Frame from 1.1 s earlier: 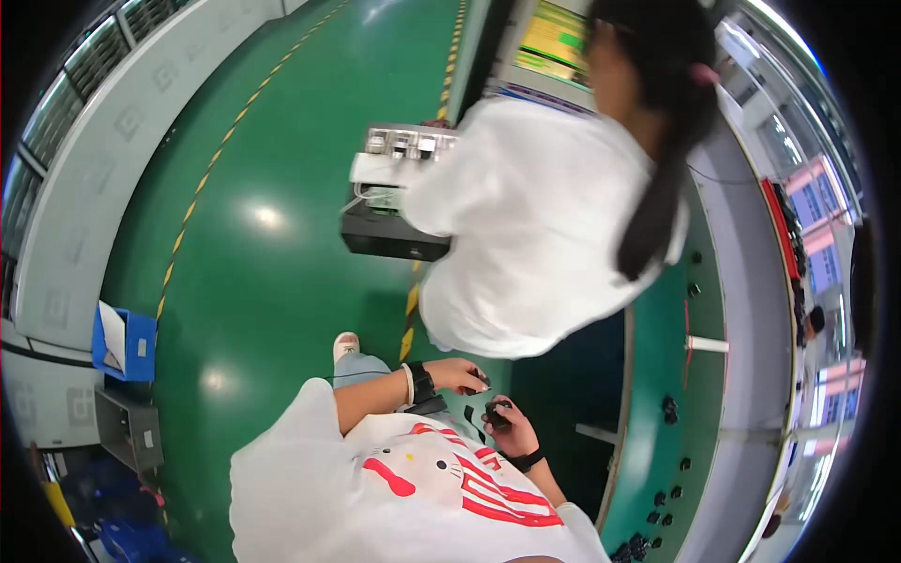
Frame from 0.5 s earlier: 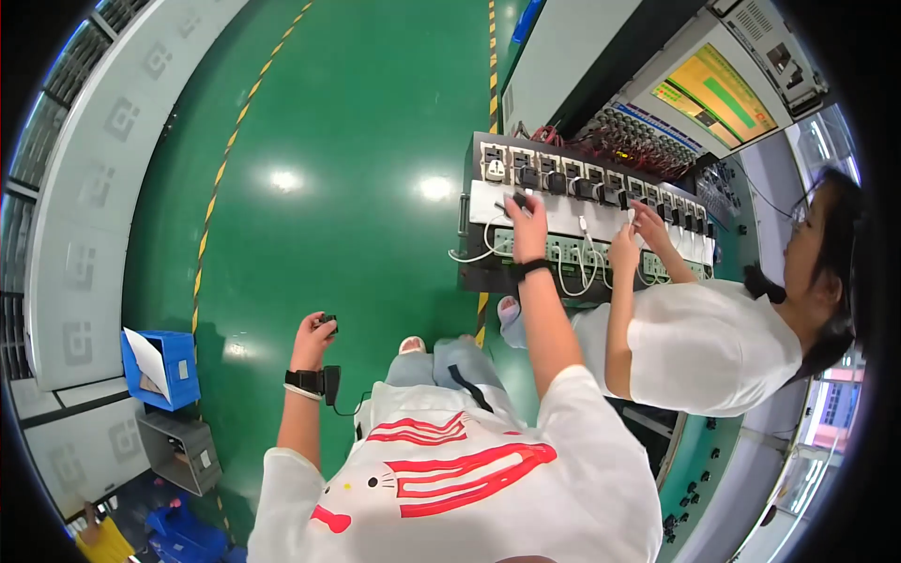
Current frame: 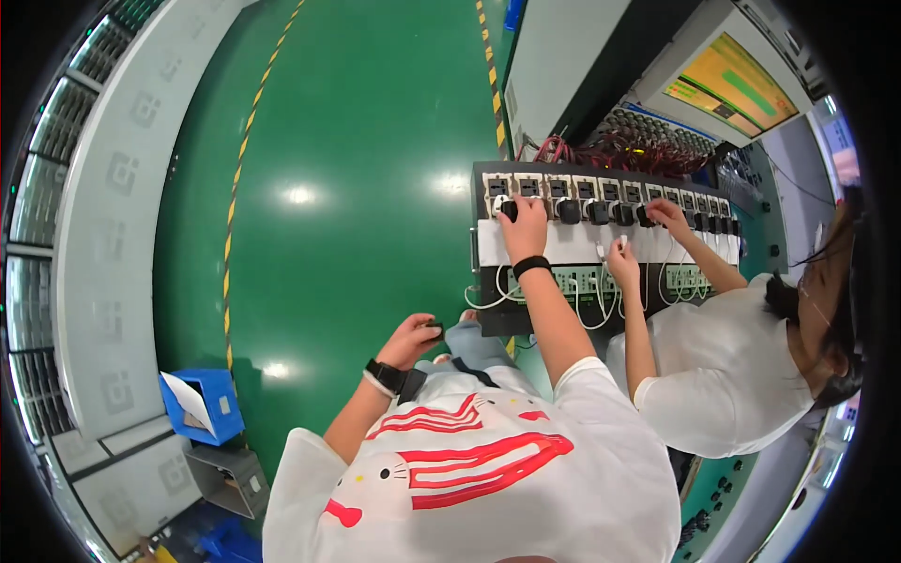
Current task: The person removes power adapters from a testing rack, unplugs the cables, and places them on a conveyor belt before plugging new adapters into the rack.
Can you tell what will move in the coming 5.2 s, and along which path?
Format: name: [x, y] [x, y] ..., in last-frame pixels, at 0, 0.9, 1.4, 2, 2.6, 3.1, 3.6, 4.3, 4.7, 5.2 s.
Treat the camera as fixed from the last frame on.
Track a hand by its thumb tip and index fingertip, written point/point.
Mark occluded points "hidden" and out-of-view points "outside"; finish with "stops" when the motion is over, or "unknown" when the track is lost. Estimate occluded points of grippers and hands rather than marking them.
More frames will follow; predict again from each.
black power adapter: [434, 329] [509, 175] [525, 193] [519, 195] [518, 198] [508, 193] [506, 185] [535, 193] hidden hidden
white USB cable: [483, 304] [483, 304] [500, 309] [547, 264] [511, 302] [502, 302] [483, 292] stops
white USB cable: [602, 303] [602, 303] [602, 303] [602, 303] [602, 303] [602, 303] [602, 303] [602, 303] [512, 247] [549, 248]
left hand: [434, 329]/[434, 318] [516, 184]/[515, 177] [515, 198]/[523, 181] [502, 205]/[505, 197] [503, 221]/[501, 205] [494, 216]/[493, 201] [489, 210]/[492, 196] [539, 203]/[539, 194] [564, 222]/[565, 211] [563, 222]/[564, 208]
right hand: [502, 216]/[515, 196] [514, 261]/[536, 249] [502, 310]/[523, 309] [537, 283]/[530, 272] [504, 251]/[490, 253] [496, 236]/[487, 245] [524, 263]/[526, 258] [549, 269]/[551, 264] [566, 213]/[555, 219] [568, 239]/[560, 241]

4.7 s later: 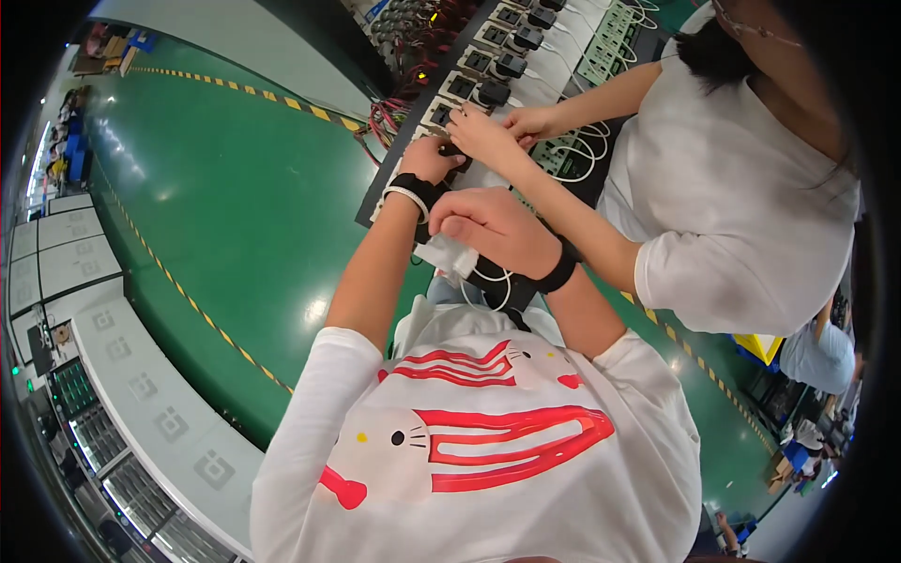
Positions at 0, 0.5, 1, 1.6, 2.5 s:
white USB cable: [453, 258] [482, 174] [485, 182] [491, 178] [502, 171]
left hand: [462, 160]/[451, 148] [462, 162]/[449, 147] [463, 163]/[451, 150] [458, 164]/[443, 151] [400, 183]/[396, 166]
right hand: [443, 224]/[445, 230] [483, 166]/[480, 173] [477, 192]/[476, 197] [445, 198]/[445, 196] [497, 260]/[539, 261]

